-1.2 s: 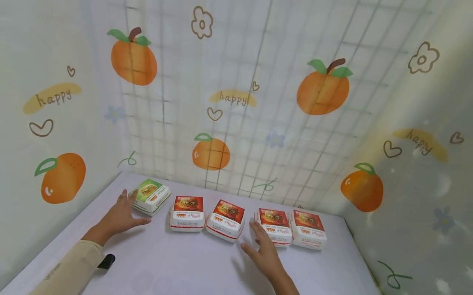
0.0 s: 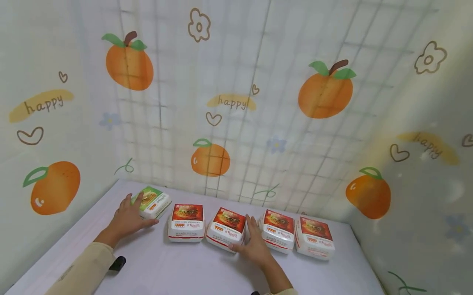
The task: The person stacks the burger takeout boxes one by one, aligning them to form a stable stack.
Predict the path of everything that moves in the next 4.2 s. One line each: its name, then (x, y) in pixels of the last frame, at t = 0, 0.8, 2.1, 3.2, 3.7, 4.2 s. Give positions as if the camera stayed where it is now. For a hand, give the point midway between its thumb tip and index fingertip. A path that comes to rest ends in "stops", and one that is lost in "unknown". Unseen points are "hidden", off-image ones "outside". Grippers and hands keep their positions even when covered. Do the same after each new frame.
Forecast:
green and white burger box: (152, 202) (152, 198) (166, 191) (198, 208) (207, 215) (217, 221)
red and white burger box: (226, 229) (229, 233) (228, 243) (227, 247) (227, 250) (227, 259)
left hand: (168, 203) (165, 198) (177, 194) (209, 206) (216, 211) (225, 215)
right hand: (252, 225) (254, 230) (254, 238) (253, 241) (255, 238) (256, 233)

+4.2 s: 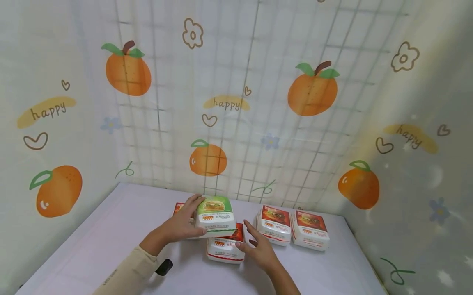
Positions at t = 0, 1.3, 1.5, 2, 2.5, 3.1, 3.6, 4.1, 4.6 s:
green and white burger box: (216, 216) (228, 224) (229, 224) stops
left hand: (223, 211) (232, 216) stops
right hand: (254, 227) (257, 231) (258, 231) (260, 232) (261, 233) (262, 233) (261, 238) (260, 236) (262, 232)

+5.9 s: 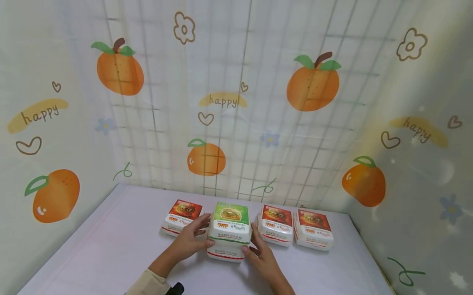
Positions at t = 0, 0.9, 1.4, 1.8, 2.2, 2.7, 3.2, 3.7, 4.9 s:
left hand: (230, 223) (215, 217) (198, 205) (201, 202) (201, 204) (196, 210) (195, 211) (195, 213) (192, 206)
right hand: (261, 229) (265, 227) (267, 218) (266, 219) (264, 219) (262, 219) (260, 219) stops

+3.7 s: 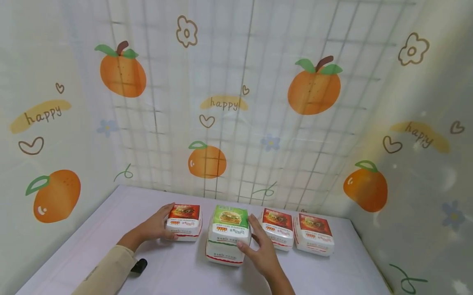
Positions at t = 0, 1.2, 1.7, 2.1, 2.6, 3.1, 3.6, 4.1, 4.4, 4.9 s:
red and white burger box: (183, 221) (181, 214) (183, 198) (186, 191) (196, 191) (208, 195) (216, 198) (225, 204) (229, 205) (231, 207)
left hand: (195, 216) (192, 208) (192, 195) (197, 189) (207, 189) (218, 192) (225, 194) (234, 199) (237, 199) (239, 202)
right hand: (257, 224) (257, 224) (257, 224) (257, 224) (257, 223) (259, 222) (261, 218) (260, 216) stops

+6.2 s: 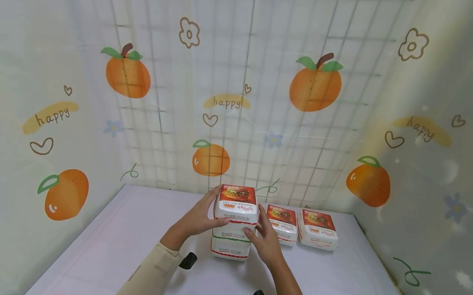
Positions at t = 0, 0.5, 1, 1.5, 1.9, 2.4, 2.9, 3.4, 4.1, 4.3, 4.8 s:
right hand: (266, 212) (265, 211) (265, 211) (268, 212) (283, 215) (299, 222) (295, 225) (295, 220) (293, 222) stops

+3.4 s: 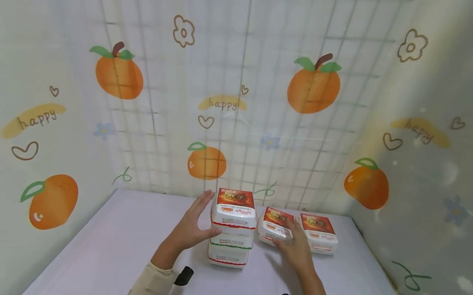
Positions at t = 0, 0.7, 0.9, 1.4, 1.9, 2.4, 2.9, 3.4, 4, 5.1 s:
red and white burger box: (276, 227) (274, 229) (274, 229) (274, 231) (273, 232) (277, 230) (284, 217) (287, 202) (284, 190) (253, 184)
right hand: (294, 224) (291, 226) (293, 228) (291, 227) (291, 229) (300, 225) (308, 216) (311, 203) (310, 191) (282, 182)

